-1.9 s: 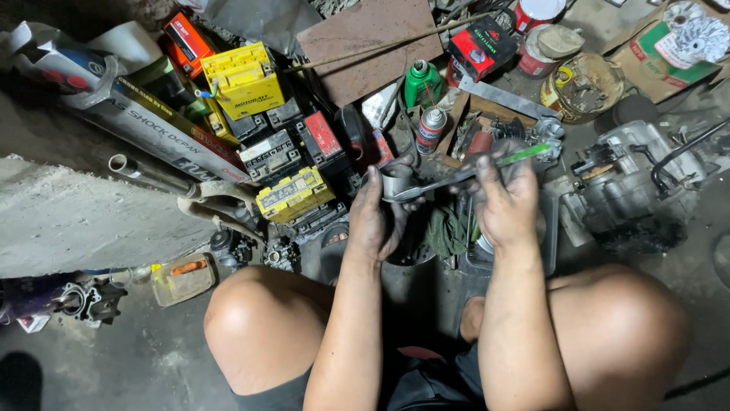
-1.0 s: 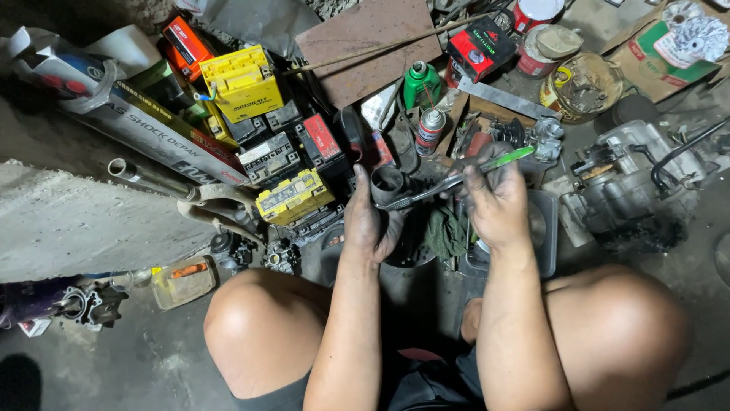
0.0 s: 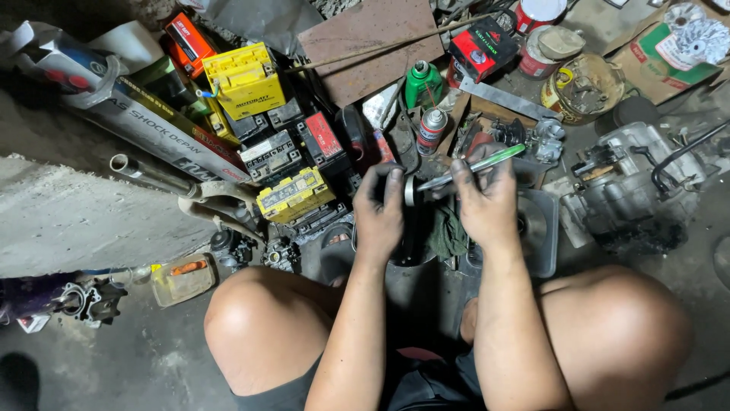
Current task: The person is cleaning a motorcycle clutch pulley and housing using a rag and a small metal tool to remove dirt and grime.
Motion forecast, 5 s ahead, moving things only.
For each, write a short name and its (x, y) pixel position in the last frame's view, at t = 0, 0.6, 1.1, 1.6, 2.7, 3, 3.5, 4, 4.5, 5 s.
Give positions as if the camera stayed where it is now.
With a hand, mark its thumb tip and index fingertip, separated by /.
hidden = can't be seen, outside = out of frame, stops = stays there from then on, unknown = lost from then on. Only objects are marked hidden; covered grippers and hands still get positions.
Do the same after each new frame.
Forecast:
flanged metal sleeve: (408, 191) (402, 183) (407, 180) (427, 193) (423, 185) (424, 186) (422, 183) (425, 187) (417, 175) (426, 186)
green-handled toothbrush: (462, 172) (466, 170) (508, 161) (503, 166) (505, 164) (498, 166) (500, 161) (499, 165) (498, 168) (505, 161)
left hand: (397, 173)/(405, 171) (419, 183)/(397, 158) (429, 194)/(397, 152) (446, 218)/(418, 159) (442, 202)/(416, 153) (437, 201)/(417, 155) (434, 200)/(415, 154) (434, 204)/(418, 155) (427, 197)/(404, 152) (432, 204)/(413, 157)
right hand: (457, 163)/(472, 161) (462, 162)/(476, 162) (525, 151)/(536, 155) (526, 151)/(535, 151) (527, 153)/(538, 154) (515, 151)/(526, 152) (521, 149)/(532, 153) (519, 151)/(528, 153) (511, 150)/(521, 154) (523, 145)/(534, 151)

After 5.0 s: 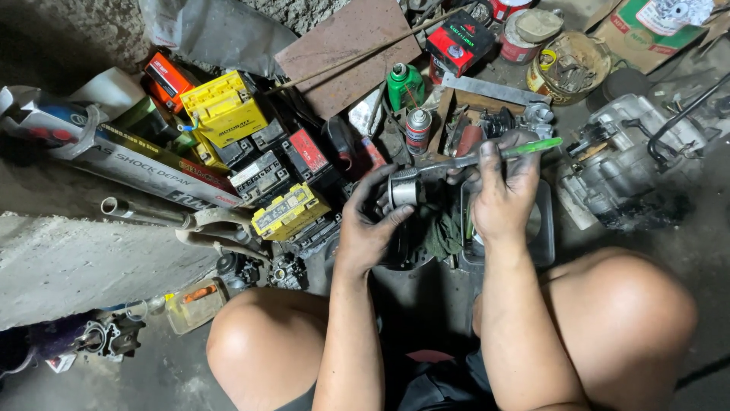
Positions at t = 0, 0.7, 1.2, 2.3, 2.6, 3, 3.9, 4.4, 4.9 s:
green-handled toothbrush: (476, 159) (480, 158) (493, 153) (478, 159) (479, 161) (475, 163) (475, 164) (471, 168) (486, 166)
left hand: (411, 208)/(388, 165) (418, 210)/(393, 174) (415, 202)/(380, 170) (416, 210)/(381, 158) (423, 212)/(399, 165) (394, 196)/(397, 174) (397, 206)/(395, 180) (392, 201)/(396, 180) (386, 206)/(388, 176)
right hand: (491, 141)/(502, 145) (499, 143)/(511, 148) (515, 142)/(526, 146) (489, 145)/(504, 152) (492, 146)/(505, 153) (485, 148)/(497, 155) (478, 151)/(493, 155) (469, 154)/(486, 160) (492, 154)/(505, 160)

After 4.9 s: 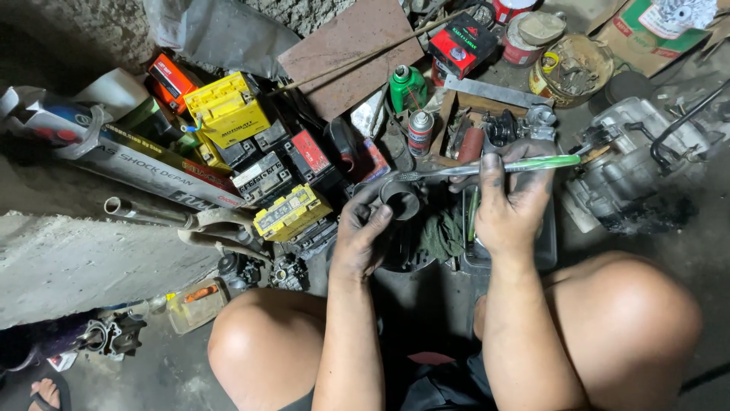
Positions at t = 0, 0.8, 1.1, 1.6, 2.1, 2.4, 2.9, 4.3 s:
green-handled toothbrush: (488, 168) (495, 164) (485, 168) (504, 167) (490, 165) (500, 169) (503, 170) (493, 169)
left hand: (388, 207)/(390, 177) (393, 204)/(393, 190) (401, 209)/(405, 199) (408, 210)/(397, 177) (410, 214)/(392, 170) (399, 211)/(392, 186) (395, 201)/(394, 169) (407, 208)/(393, 168)
right hand: (494, 156)/(508, 162) (497, 149)/(513, 155) (481, 155)/(496, 159) (503, 152)/(520, 161) (484, 150)/(504, 157) (508, 152)/(524, 162) (501, 152)/(519, 158) (491, 157)/(508, 163)

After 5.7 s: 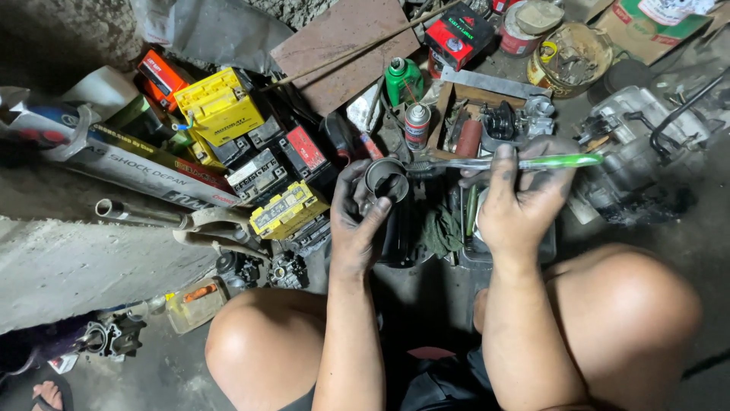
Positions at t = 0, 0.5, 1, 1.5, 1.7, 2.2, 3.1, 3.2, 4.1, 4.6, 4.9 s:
flanged metal sleeve: (387, 182) (399, 189) (396, 186) (398, 190) (396, 188) (387, 186) (402, 192) (394, 187) (390, 188) (394, 187) (397, 188)
left hand: (386, 200)/(363, 161) (402, 208)/(381, 162) (400, 208)/(376, 161) (402, 212)/(380, 162) (398, 209)/(377, 162) (393, 207)/(370, 163) (405, 211)/(385, 161) (401, 210)/(379, 163) (403, 206)/(374, 164) (410, 210)/(382, 164) (410, 210)/(382, 162)
right hand: (508, 146)/(526, 158) (486, 159)/(510, 158) (495, 155)/(523, 154) (503, 135)/(518, 149) (497, 144)/(517, 152) (483, 160)/(508, 171) (501, 154)/(520, 163) (510, 155)/(529, 165) (497, 153)/(517, 163) stops

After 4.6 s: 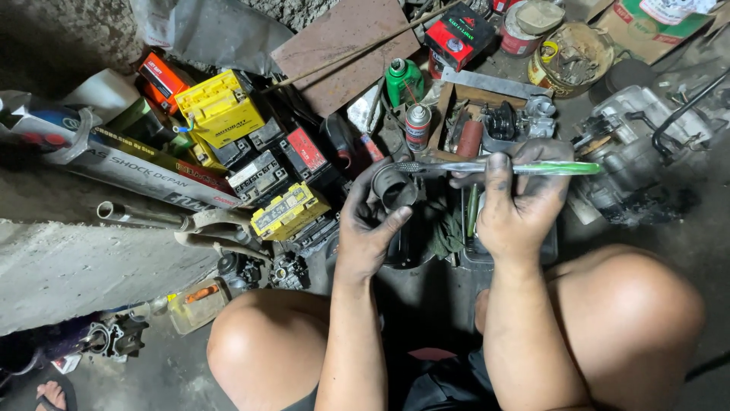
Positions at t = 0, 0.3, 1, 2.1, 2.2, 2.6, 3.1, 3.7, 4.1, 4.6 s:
flanged metal sleeve: (395, 187) (398, 188) (393, 186) (383, 182) (378, 183) (373, 181) (381, 195) (394, 200) (387, 198) (387, 197)
green-handled toothbrush: (497, 168) (502, 168) (500, 173) (494, 178) (493, 179) (493, 183) (490, 180) stops
left hand: (410, 210)/(382, 164) (410, 211)/(383, 162) (409, 209)/(380, 164) (395, 204)/(367, 163) (386, 205)/(361, 163) (383, 201)/(361, 160) (405, 208)/(380, 170) (417, 213)/(394, 176) (411, 208)/(385, 170) (406, 204)/(385, 170)
right hand: (497, 152)/(515, 161) (499, 152)/(520, 162) (500, 158)/(518, 170) (487, 166)/(512, 177) (492, 164)/(516, 177) (492, 166)/(515, 177) (487, 167)/(510, 180) (485, 160)/(503, 169) stops

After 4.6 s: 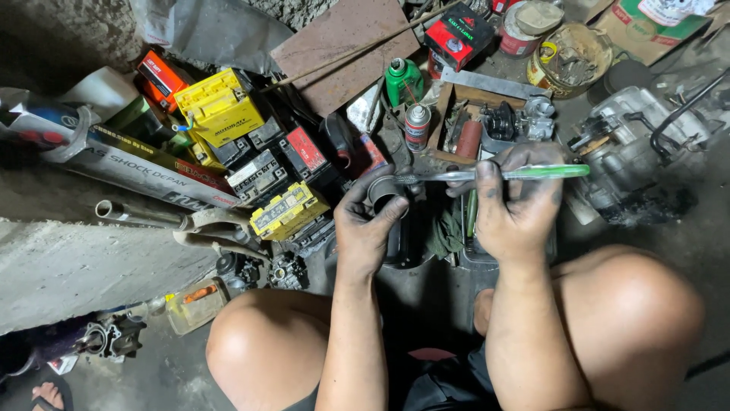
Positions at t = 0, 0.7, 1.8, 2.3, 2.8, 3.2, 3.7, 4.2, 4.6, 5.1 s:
flanged metal sleeve: (388, 196) (344, 188) (354, 190) (387, 193) (428, 196) (435, 195) (447, 202) (442, 210) (435, 206) (430, 202)
green-handled toothbrush: (490, 175) (403, 180) (401, 172) stops
dark green rag: (443, 232) (443, 232) (417, 229) (442, 195) (445, 201) (455, 199) (446, 206) (454, 204) stops
left hand: (408, 203)/(387, 168) (367, 180)/(345, 167) (379, 190)/(360, 169) (413, 201)/(388, 161) (438, 245)/(399, 155) (400, 200)/(414, 179) (397, 198)/(408, 172) (444, 234)/(442, 219) (426, 215)/(419, 207) (416, 210)/(416, 211)
right hand: (492, 159)/(510, 168) (399, 196)/(409, 176) (431, 225)/(439, 218) (466, 189)/(475, 171) (437, 221)/(452, 183) (445, 226)/(447, 182) (447, 228)/(457, 171) (452, 234)/(451, 181) (439, 214)/(442, 179) (444, 202)/(436, 176)

